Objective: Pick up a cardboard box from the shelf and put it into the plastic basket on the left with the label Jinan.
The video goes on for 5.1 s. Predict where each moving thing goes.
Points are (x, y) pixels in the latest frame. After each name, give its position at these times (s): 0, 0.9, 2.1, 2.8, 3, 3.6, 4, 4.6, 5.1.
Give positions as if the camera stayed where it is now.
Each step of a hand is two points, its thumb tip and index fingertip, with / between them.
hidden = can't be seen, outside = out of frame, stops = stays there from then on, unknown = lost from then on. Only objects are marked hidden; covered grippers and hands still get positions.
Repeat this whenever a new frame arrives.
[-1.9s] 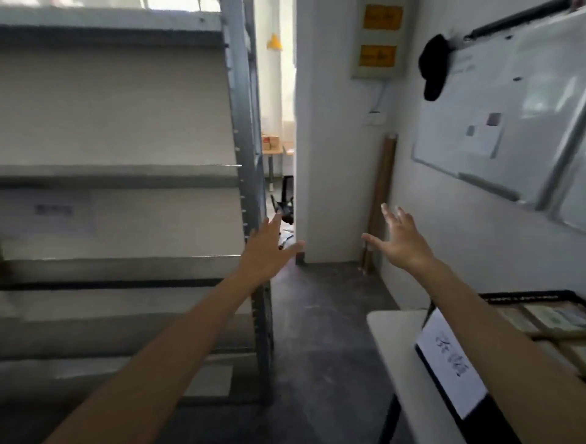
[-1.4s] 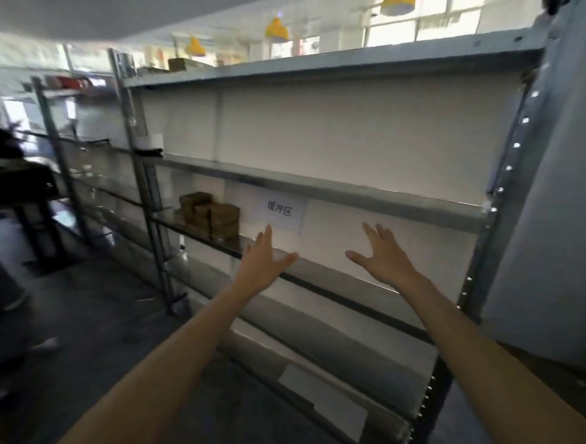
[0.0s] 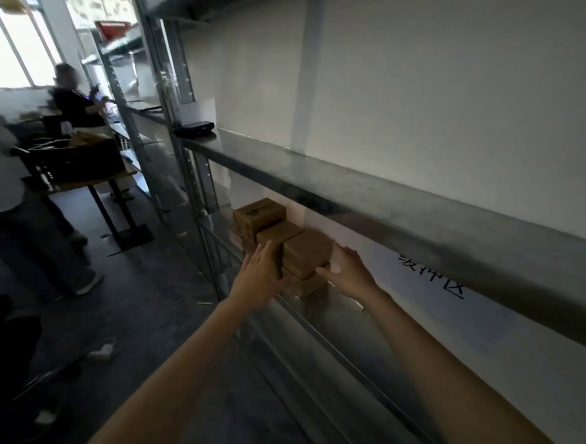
cardboard box with long pale green Jinan label: (307, 252) (305, 248) (377, 291) hidden hidden hidden hidden hidden hidden
left hand: (301, 274)/(282, 239) (298, 254)/(299, 227) (361, 306)/(374, 259) unknown
right hand: (309, 265)/(329, 241) (289, 262)/(327, 240) (352, 306)/(419, 284) unknown

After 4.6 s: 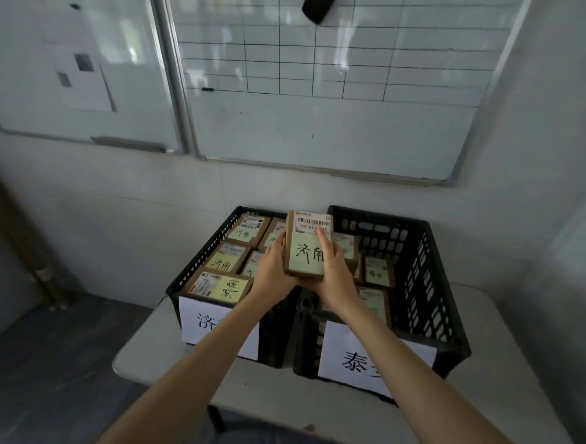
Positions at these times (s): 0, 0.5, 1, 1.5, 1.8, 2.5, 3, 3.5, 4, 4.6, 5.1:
cardboard box with long pale green Jinan label: (309, 244) (296, 228) (276, 243) (266, 268) (264, 270) (269, 245) (276, 237) (276, 246) (266, 252) (265, 262) (273, 251)
left hand: (311, 275)/(288, 231) (262, 253)/(260, 219) (232, 230)/(231, 218) (238, 231)/(242, 218) (239, 230)/(243, 217) (230, 227)/(233, 216) (250, 259)/(253, 247) (260, 281)/(274, 257) (256, 278)/(267, 254) (255, 274)/(262, 257) (259, 279)/(261, 251)
right hand: (296, 276)/(321, 224) (282, 253)/(308, 211) (263, 256)/(291, 226) (255, 287)/(278, 248) (253, 289)/(275, 250) (256, 263)/(278, 225) (264, 250)/(289, 219) (265, 264)/(290, 228) (254, 270)/(282, 236) (252, 277)/(282, 244) (260, 265)/(291, 236)

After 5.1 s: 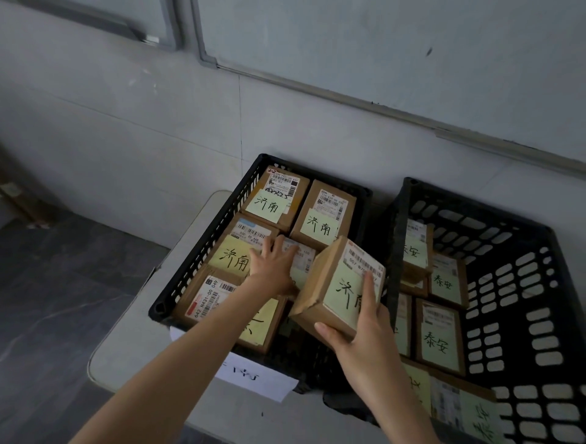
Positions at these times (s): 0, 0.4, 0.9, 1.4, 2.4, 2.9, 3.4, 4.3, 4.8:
cardboard box with long pale green Jinan label: (340, 289) (325, 300) (328, 308) (328, 309) (319, 307) (316, 309) (315, 314) (318, 315) (325, 331)
left hand: (293, 287)/(297, 242) (283, 283)/(293, 240) (288, 289)/(309, 256) (293, 291)/(304, 279) (281, 328)/(287, 282) (279, 327)/(285, 285) (282, 327)/(279, 290) (280, 306)/(277, 295) (240, 291)/(247, 279)
right hand: (315, 316)/(373, 263) (302, 330)/(354, 276) (311, 341)/(357, 282) (306, 345)/(343, 275) (304, 337)/(322, 273) (309, 342)/(314, 278) (297, 348)/(311, 291) (307, 337)/(315, 299) (332, 299)/(336, 265)

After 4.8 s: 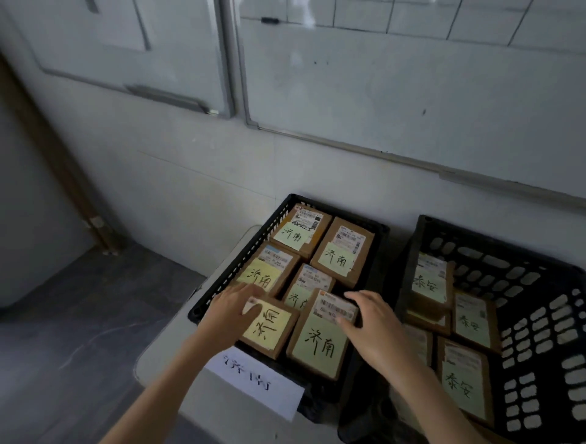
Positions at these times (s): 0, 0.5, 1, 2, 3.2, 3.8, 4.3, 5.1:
left hand: (260, 302)/(267, 293) outside unknown
right hand: (335, 312)/(341, 285) (12, 354)/(26, 288) unknown

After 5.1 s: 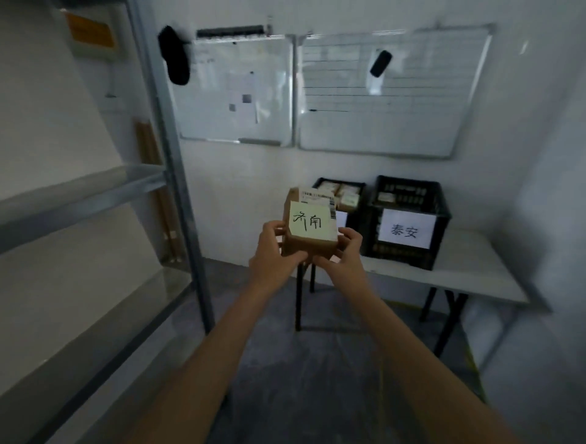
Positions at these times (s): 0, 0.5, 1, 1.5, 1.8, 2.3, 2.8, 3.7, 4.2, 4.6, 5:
small cardboard box with square pale green Jinan label: (311, 222) (369, 198) (366, 189) (354, 176) (347, 175) (334, 181) (328, 182) stops
left hand: (313, 253)/(289, 223) (369, 209)/(353, 189) (366, 197)/(354, 183) (353, 179)/(344, 169) (340, 174)/(335, 171) (319, 169)/(320, 169) (314, 174)/(317, 174) (308, 163)/(304, 162) (273, 166)/(251, 159) (226, 206)/(182, 204) (130, 375)/outside
right hand: (312, 258)/(337, 229) (363, 217)/(383, 196) (358, 200)/(384, 177) (351, 182)/(360, 165) (343, 178)/(352, 165) (329, 180)/(338, 171) (323, 181)/(331, 171) (323, 163)/(330, 153) (283, 168)/(276, 155) (236, 204)/(211, 189) (127, 351)/(49, 321)

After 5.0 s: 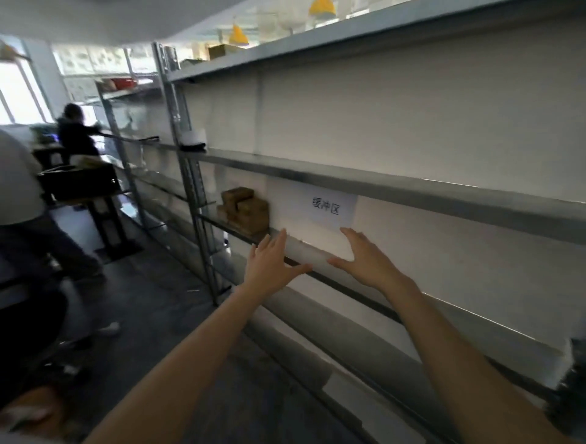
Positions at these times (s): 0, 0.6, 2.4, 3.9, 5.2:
small cardboard box with yellow Jinan label: (253, 208) (253, 208) (253, 201) (426, 279) hidden
left hand: (312, 261)/(284, 224) (229, 222)/(209, 203) (250, 208)/(252, 199) (389, 280)/(428, 269) unknown
right hand: (326, 257)/(341, 225) (231, 223)/(246, 201) (248, 211)/(263, 199) (393, 280)/(458, 297) unknown

